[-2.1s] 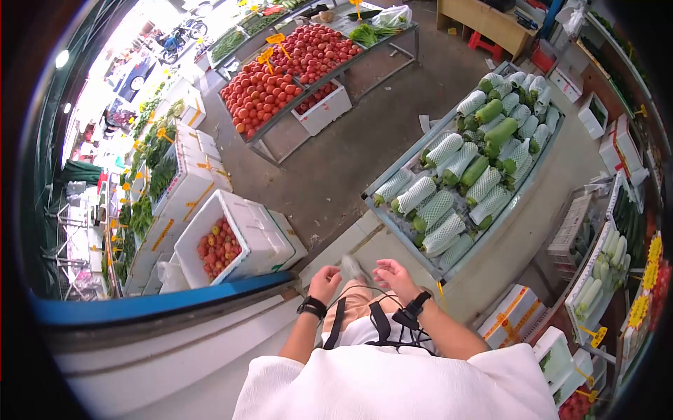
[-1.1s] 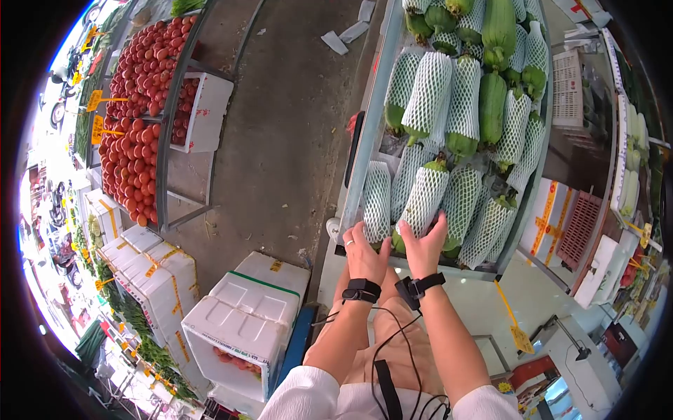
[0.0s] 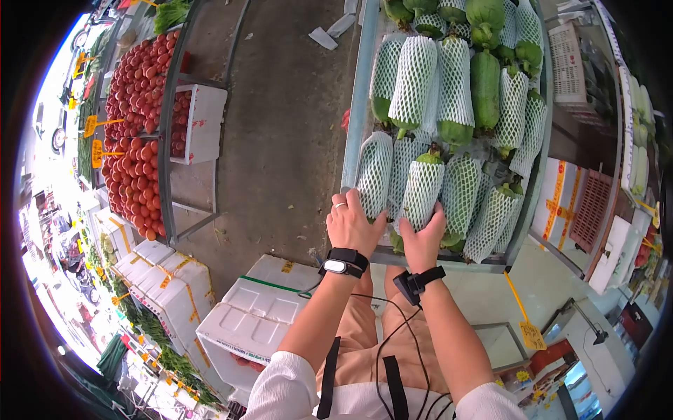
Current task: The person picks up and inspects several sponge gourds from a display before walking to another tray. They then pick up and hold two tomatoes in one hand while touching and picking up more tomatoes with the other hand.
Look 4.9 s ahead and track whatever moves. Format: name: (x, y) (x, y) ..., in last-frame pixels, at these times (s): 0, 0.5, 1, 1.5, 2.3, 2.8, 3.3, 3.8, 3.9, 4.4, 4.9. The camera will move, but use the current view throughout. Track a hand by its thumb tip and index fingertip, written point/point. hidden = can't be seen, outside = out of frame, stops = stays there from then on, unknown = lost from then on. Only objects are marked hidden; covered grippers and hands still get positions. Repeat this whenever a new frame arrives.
sponge gourd in white foam net: (422, 191) (417, 196) (383, 185) (388, 181) (389, 181) (387, 182) (387, 181) (388, 180) (389, 181) (389, 190) (389, 190)
sponge gourd in white foam net: (461, 196) (461, 196) (461, 196) (461, 189) (435, 199) (427, 197) stops
sponge gourd in white foam net: (491, 222) (491, 222) (491, 222) (491, 222) (491, 222) (490, 214) (475, 219) (455, 201) stops
left hand: (379, 214)/(355, 193) (392, 223)/(380, 200) (400, 209)/(369, 183) (405, 214)/(371, 182) (403, 213)/(371, 179) (401, 217)/(370, 180) (403, 216)/(372, 179) (401, 216)/(371, 179) (401, 216)/(371, 179) (396, 218)/(365, 185) (379, 276)/(364, 244)
right hand: (404, 220)/(436, 203) (406, 224)/(430, 205) (435, 222)/(467, 196) (449, 209)/(483, 191) (426, 221)/(458, 189) (483, 216)/(522, 200) (470, 224)/(496, 209) (457, 221)/(481, 202) (460, 227)/(478, 205) (476, 234)/(490, 218) (521, 155)/(543, 157)

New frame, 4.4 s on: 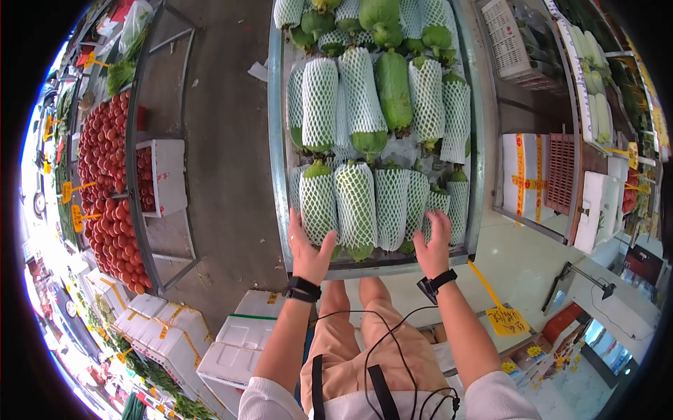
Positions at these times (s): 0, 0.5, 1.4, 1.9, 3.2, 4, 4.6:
left hand: (329, 236)/(293, 211) (321, 291)/(299, 265) (319, 299)/(301, 273) (324, 324)/(306, 295) (551, 372)/(549, 364) (631, 227)/(627, 218) (604, 49)/(596, 46)
right hand: (418, 232)/(429, 213) (450, 142)/(477, 137) (465, 111)/(472, 109) (448, 126)/(468, 113) (525, 355)/(525, 348) (605, 232)/(601, 220) (594, 73)/(585, 64)

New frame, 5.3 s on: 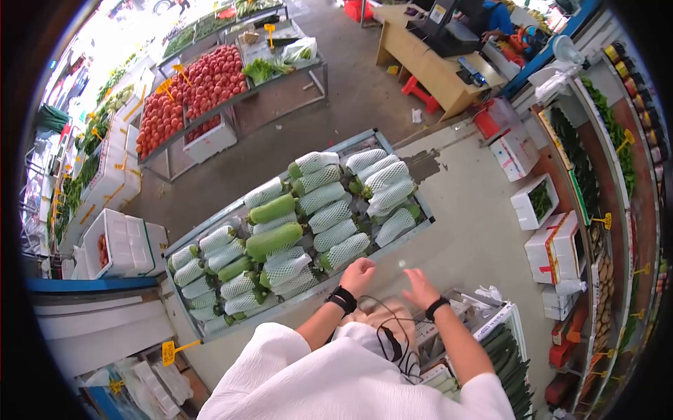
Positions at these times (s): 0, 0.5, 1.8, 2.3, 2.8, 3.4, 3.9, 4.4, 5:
sponge gourd in white foam net: (391, 196) (390, 186) (331, 249) (246, 332) (211, 326) stops
sponge gourd in white foam net: (386, 177) (395, 164) (406, 237) (355, 270) (194, 307) (195, 311) stops
left hand: (372, 269)/(372, 266) (384, 198)/(378, 188) (341, 254)/(324, 259) (247, 330)/(247, 333) (211, 322)/(218, 329) (211, 320)/(216, 326) (216, 345)/(216, 347) (228, 389)/(228, 390) outside
right hand: (402, 291)/(406, 271) (399, 195)/(393, 180) (420, 246)/(410, 233) (375, 274)/(367, 258) (202, 314)/(195, 297) (202, 314)/(193, 304) (260, 327)/(260, 318) (306, 334)/(307, 326) (241, 366)/(240, 360)

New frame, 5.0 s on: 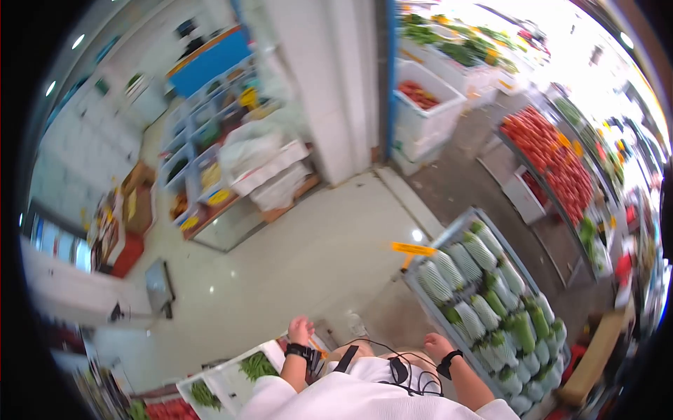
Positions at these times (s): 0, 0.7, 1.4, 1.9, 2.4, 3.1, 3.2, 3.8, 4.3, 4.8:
left hand: (304, 319)/(303, 316) (253, 245)/(260, 251) (279, 178)/(280, 186) (402, 122)/(403, 127) (471, 112)/(472, 124) (494, 96)/(496, 99) (499, 101)/(499, 104) (513, 117)/(513, 119) stops
right hand: (427, 346)/(426, 340) (329, 244)/(328, 242) (380, 176)/(379, 182) (443, 149)/(436, 150) (476, 105)/(478, 109) (513, 140)/(514, 143) (516, 137)/(517, 139) (519, 119)/(525, 120) (515, 123)/(519, 117) (522, 115)/(520, 118)

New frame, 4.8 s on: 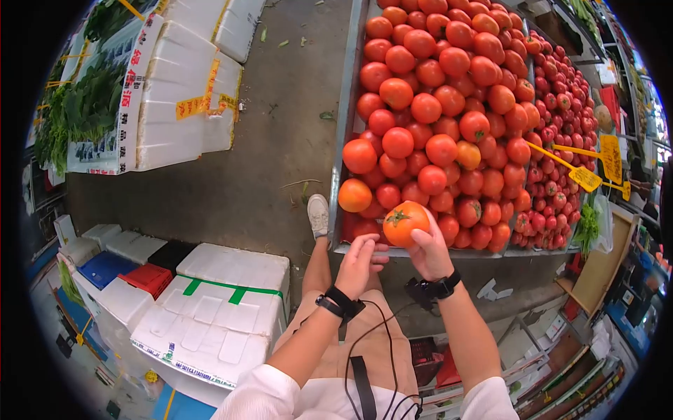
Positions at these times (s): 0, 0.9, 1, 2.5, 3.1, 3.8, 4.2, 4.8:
orange-red tomato with green stem: (406, 224) (396, 233) (396, 233) (400, 232) (400, 232) hidden hidden hidden
orange tomato: (354, 195) (354, 195) (354, 195) (376, 230) (386, 228) stops
red tomato: (432, 180) (432, 180) (432, 180) (433, 181) (427, 235) (413, 236) (419, 240) (419, 241)
large red tomato: (360, 155) (360, 155) (360, 155) (360, 155) (360, 155) (364, 158) (390, 174) (431, 183)
left hand: (371, 241)/(378, 237) (363, 237)/(369, 240) (359, 236)/(365, 238) (388, 244)/(369, 213) (390, 241)/(385, 209) (368, 175)/(372, 139) (401, 191)/(402, 154) (430, 199)/(451, 167)
right hand: (415, 231)/(408, 205) (411, 216)/(399, 227) (411, 216)/(399, 227) (421, 183)/(449, 173) (433, 234)/(428, 228) (407, 247)/(430, 226) (415, 252)/(436, 230) (465, 214)/(477, 220)

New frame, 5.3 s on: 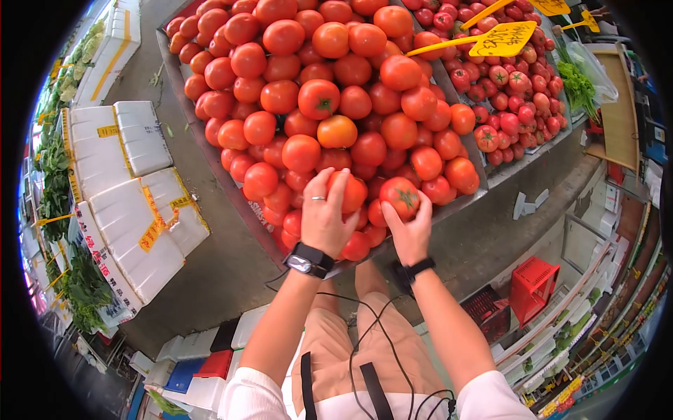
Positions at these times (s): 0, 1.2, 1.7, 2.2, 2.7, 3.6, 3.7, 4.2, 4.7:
large red tomato: (348, 193) (318, 98) (318, 82) stops
red tomato with green stem: (400, 197) (442, 241) (444, 245) (453, 244) (430, 242) (381, 225) (390, 228) (363, 235) (320, 187)
large orange-red tomato: (330, 40) (330, 40) (335, 38) (329, 49) (329, 189) (347, 287) (358, 289) (329, 285) (284, 244)
red tomato with green stem: (248, 60) (248, 60) (248, 60) (248, 60) (248, 60) (248, 60) (248, 60) (252, 61) (217, 59)
left hand: (355, 211)/(346, 171) (344, 110)/(325, 74) (338, 56)/(337, 13) (345, 63)/(336, 18) (358, 248)/(309, 123) (244, 212)/(231, 169) (229, 131)/(218, 102) (263, 71)/(255, 37) (187, 41)/(233, 34)
right hand: (386, 205)/(414, 193) (427, 255)/(455, 230) (431, 261)/(458, 233) (441, 263)/(465, 228) (415, 277)/(447, 209) (432, 249)/(355, 215) (441, 247)/(365, 217) (400, 254)/(351, 226) (363, 201)/(295, 180)

